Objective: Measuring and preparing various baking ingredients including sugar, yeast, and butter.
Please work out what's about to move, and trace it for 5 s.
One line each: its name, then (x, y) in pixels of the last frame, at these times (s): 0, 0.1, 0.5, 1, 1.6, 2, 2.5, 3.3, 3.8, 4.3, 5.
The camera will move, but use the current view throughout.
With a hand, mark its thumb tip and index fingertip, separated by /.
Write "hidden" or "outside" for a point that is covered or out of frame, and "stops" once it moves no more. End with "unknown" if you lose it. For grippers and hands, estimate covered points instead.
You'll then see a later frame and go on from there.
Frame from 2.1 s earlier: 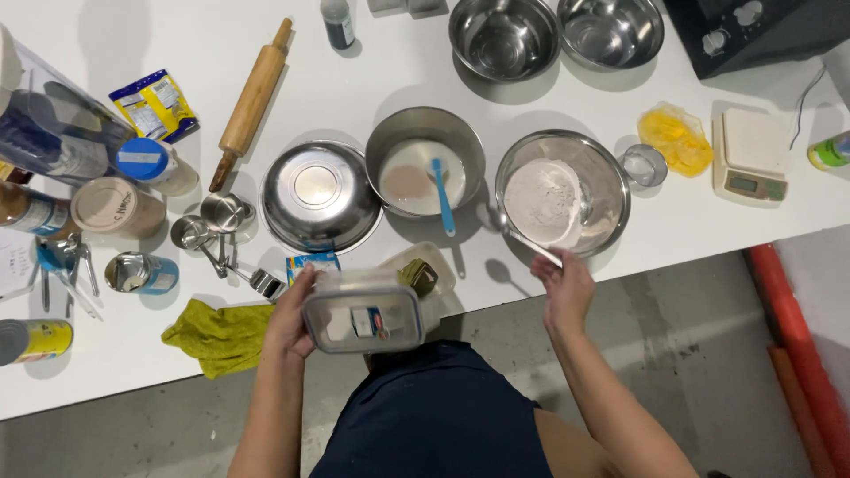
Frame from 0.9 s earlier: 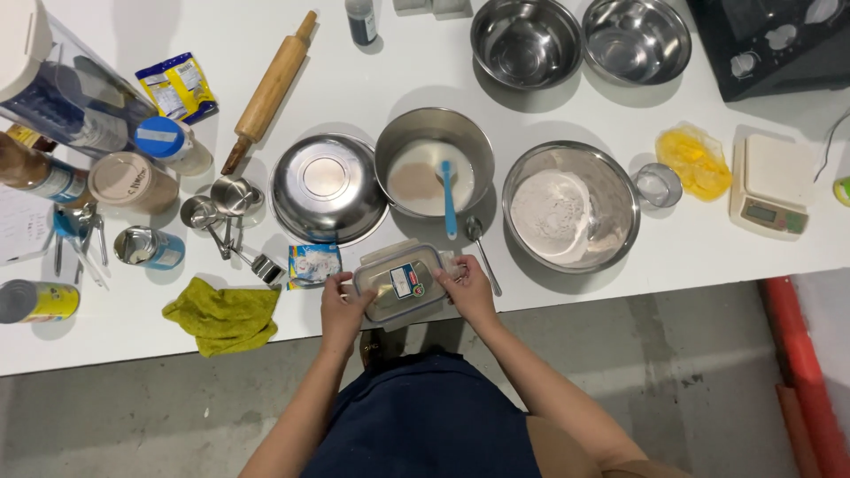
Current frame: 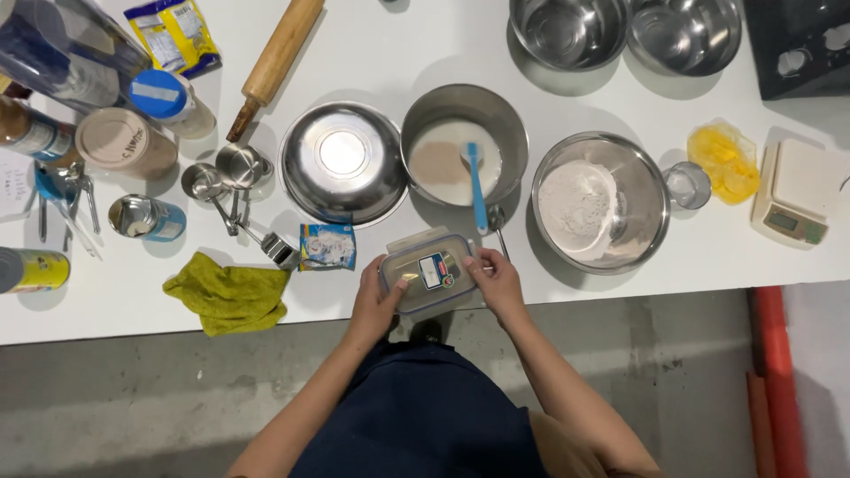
clear container lid with blue rim and label: (432, 272) (432, 276) (436, 277) (439, 278) (442, 284) (422, 268) (330, 166) (305, 136) (303, 14) (305, 45) (339, 18)
tall clear plastic container: (432, 279) (432, 282) (433, 279) (430, 283) (434, 287) (418, 273) (332, 172) (319, 147) (315, 33) (306, 66) (339, 40)
metal spoon: (499, 230) (499, 230) (499, 230) (499, 230) (499, 230) (499, 230) (499, 230) (499, 230) (499, 230) (499, 230) (527, 266)
left hand: (404, 282)/(384, 255) (404, 286)/(388, 259) (401, 276)/(377, 250) (417, 323)/(411, 242) (421, 316)/(415, 252) (389, 321)/(385, 241) (290, 231)/(233, 117) (287, 177)/(222, 74) (318, 64)/outside (334, 77)/(292, 13) (357, 230)/(344, 209)
right hand: (468, 262)/(474, 255) (468, 262)/(475, 252) (467, 271)/(475, 263) (432, 326)/(416, 248) (430, 319)/(413, 240) (393, 317)/(364, 224) (388, 193)/(389, 141) (351, 172)/(342, 141) (408, 207)/(395, 187) (440, 243)/(429, 228) (525, 303)/(530, 293)

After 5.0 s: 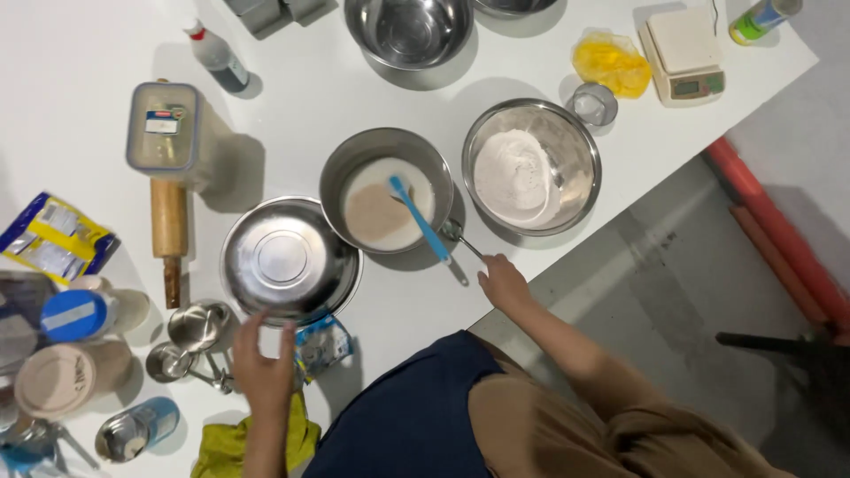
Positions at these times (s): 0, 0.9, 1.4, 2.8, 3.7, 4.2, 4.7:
metal spoon: (466, 243) (488, 252) (568, 200) hidden (695, 87) (714, 82) (701, 104)
steel pot with milk and yeast: (386, 190) (389, 179) (419, 203) stops
blue silicone spatula: (418, 218) (421, 196) (354, 188) (394, 190) stops
plastic bag of yellow butter: (611, 64) (611, 64) (611, 64) (611, 64) (627, 123) (614, 149) (619, 153)
left hand: (288, 322)/(265, 310) (453, 251)/(460, 225) (354, 178)/(348, 181) (665, 105)/(640, 100) (659, 98)/(662, 97) (638, 128)/(647, 127) (640, 134)/(647, 141)
right hand: (480, 278)/(481, 265) (528, 258)/(521, 252) (617, 207)/(604, 203) (771, 71)/(762, 73) (732, 93)/(729, 91) (754, 81)/(749, 80) (737, 107)/(736, 106)

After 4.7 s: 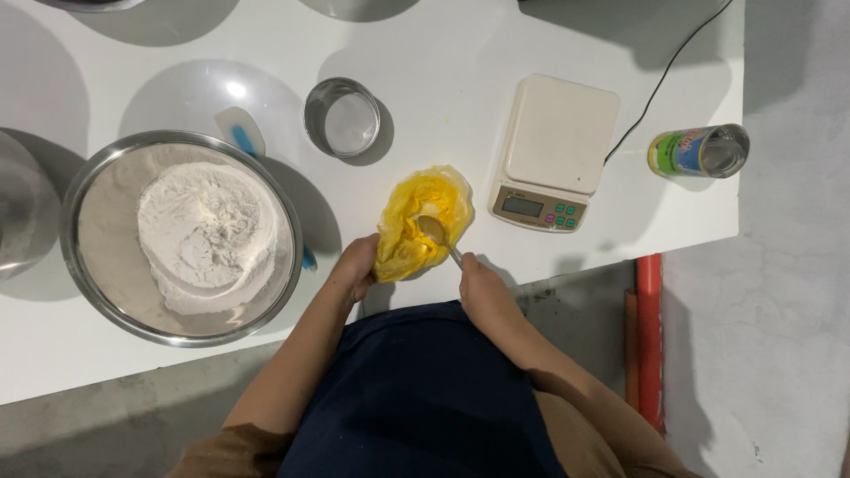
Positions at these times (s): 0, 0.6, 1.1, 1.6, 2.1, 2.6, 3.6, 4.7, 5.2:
metal spoon: (445, 242) (454, 229) (436, 232) (432, 244) (433, 248) (435, 242) (427, 247) (248, 245) (260, 256)
plastic bag of yellow butter: (422, 223) (421, 217) (419, 214) (411, 217) (414, 220) (412, 217) (402, 206) (401, 197) (401, 197)
left hand: (380, 234)/(395, 245) (378, 227)/(395, 227) (377, 220)/(389, 220) (373, 221)/(386, 221) (383, 221)/(398, 219) (374, 217)/(385, 219) (369, 215)/(390, 206) (328, 298)/(333, 279) (254, 322)/(272, 311)
right hand: (462, 275)/(466, 272) (473, 268)/(475, 259) (452, 258)/(455, 254) (451, 260)/(449, 261) (450, 263)/(449, 264) (455, 260)/(454, 261) (448, 265)/(448, 268) (301, 267)/(286, 253) (301, 281)/(291, 267)

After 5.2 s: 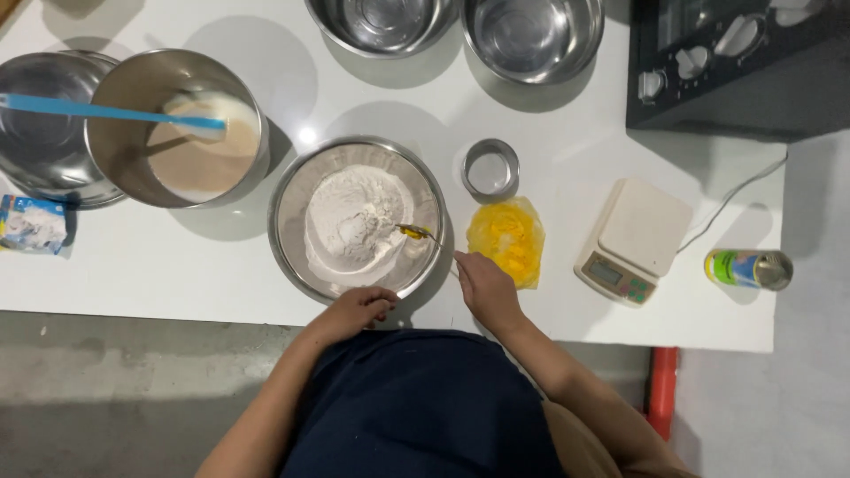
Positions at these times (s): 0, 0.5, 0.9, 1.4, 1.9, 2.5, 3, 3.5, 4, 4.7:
metal spoon: (433, 240) (429, 247) (437, 245) (499, 270) (574, 301) (542, 221) (541, 256) (525, 294) (503, 237) (503, 237)
blue silicone spatula: (434, 163) (434, 163) (434, 163) (434, 163) (433, 207) (433, 252) (452, 261) (473, 243) (556, 286) (568, 327)
steel bowl of flour: (357, 220) (353, 218) (356, 201) (364, 159) (390, 194) stops
plastic bag of yellow butter: (506, 242) (506, 242) (506, 242) (506, 242) (506, 242) (506, 242) (506, 242) (506, 242) (506, 242) (515, 276)
left hand: (386, 303)/(395, 300) (357, 301)/(337, 274) (355, 287)/(330, 262) (372, 263)/(374, 242) (450, 257)/(441, 254) (423, 288)/(431, 295) (430, 302)/(432, 313) (450, 283)/(448, 302) (511, 304)/(502, 322) (551, 245)/(548, 238)
right hand: (459, 269)/(456, 255) (452, 276)/(449, 261) (461, 272)/(455, 257) (514, 302)/(512, 296) (582, 333)/(582, 325) (563, 254)/(562, 246) (567, 278)/(566, 278) (556, 317)/(558, 312) (531, 310)/(522, 301) (586, 357)/(582, 346)

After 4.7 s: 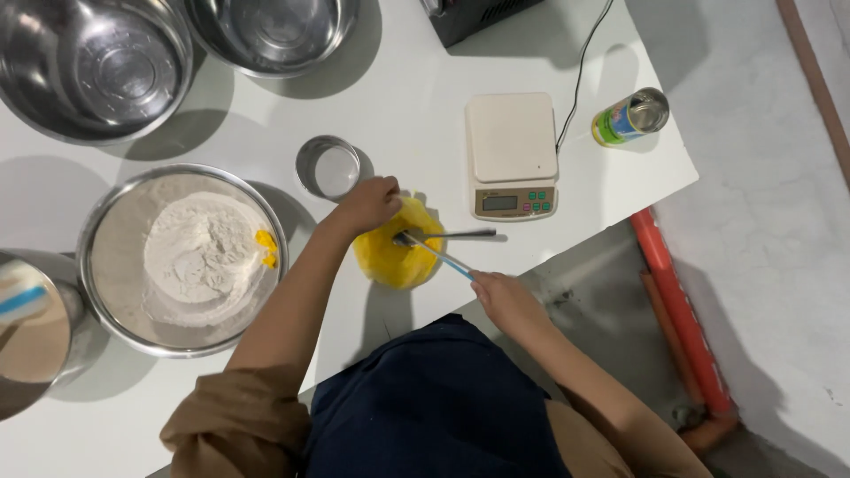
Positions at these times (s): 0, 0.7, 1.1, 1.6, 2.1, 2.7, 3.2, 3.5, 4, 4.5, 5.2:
blue silicone spatula: (452, 263) (433, 249) (420, 242) (422, 228) (417, 243) (416, 246) (421, 276) (438, 282) (397, 322) (411, 317) (416, 334)
plastic bag of yellow butter: (397, 242) (405, 240) (395, 242) (376, 242) (373, 242) (382, 249) (374, 261) (374, 270) (376, 287) (362, 293) (364, 287)
left hand: (397, 199)/(394, 194) (366, 212)/(377, 221) (373, 217)/(377, 222) (370, 218)/(377, 219) (336, 220)/(352, 227) (357, 249)/(359, 243) (325, 264)/(346, 264) (320, 281)/(334, 274) (370, 288)/(376, 286) (350, 289)/(354, 277) (349, 287)/(360, 280)
right hand: (472, 284)/(470, 274) (451, 260)/(448, 247) (447, 251)/(435, 240) (406, 237)/(408, 234) (420, 252)/(418, 249) (418, 260)/(408, 251) (448, 290)/(435, 280) (465, 295)/(459, 283) (426, 345)/(410, 318) (439, 330)/(426, 317) (435, 348)/(418, 325)

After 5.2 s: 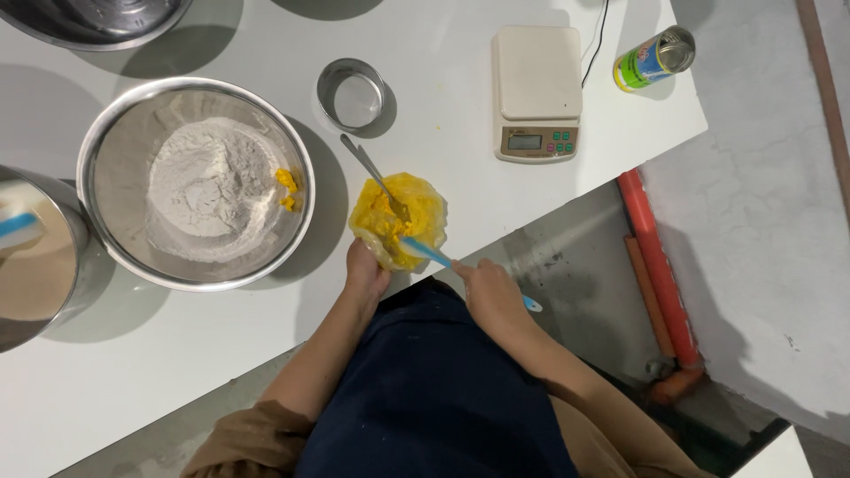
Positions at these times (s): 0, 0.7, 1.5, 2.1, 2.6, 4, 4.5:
blue silicone spatula: (456, 267) (462, 247) (454, 235) (450, 234) (482, 221) (345, 193) (386, 176)
steel bowl of flour: (195, 183) (195, 183) (195, 183) (195, 183) (195, 183) (212, 199) (202, 198)
plastic bag of yellow butter: (398, 220) (398, 217) (391, 202) (383, 199) (387, 194) (404, 190) (404, 190)
left hand: (374, 226)/(383, 219) (372, 221)/(385, 219) (353, 201)/(367, 201) (344, 200)/(361, 193) (346, 197)/(358, 193) (267, 248)/(294, 226) (258, 248)/(290, 225)
right hand: (473, 282)/(453, 260) (471, 256)/(473, 247) (468, 247)/(469, 240) (466, 248)/(464, 241) (501, 241)/(498, 234) (405, 209)/(374, 190) (415, 183)/(411, 169)

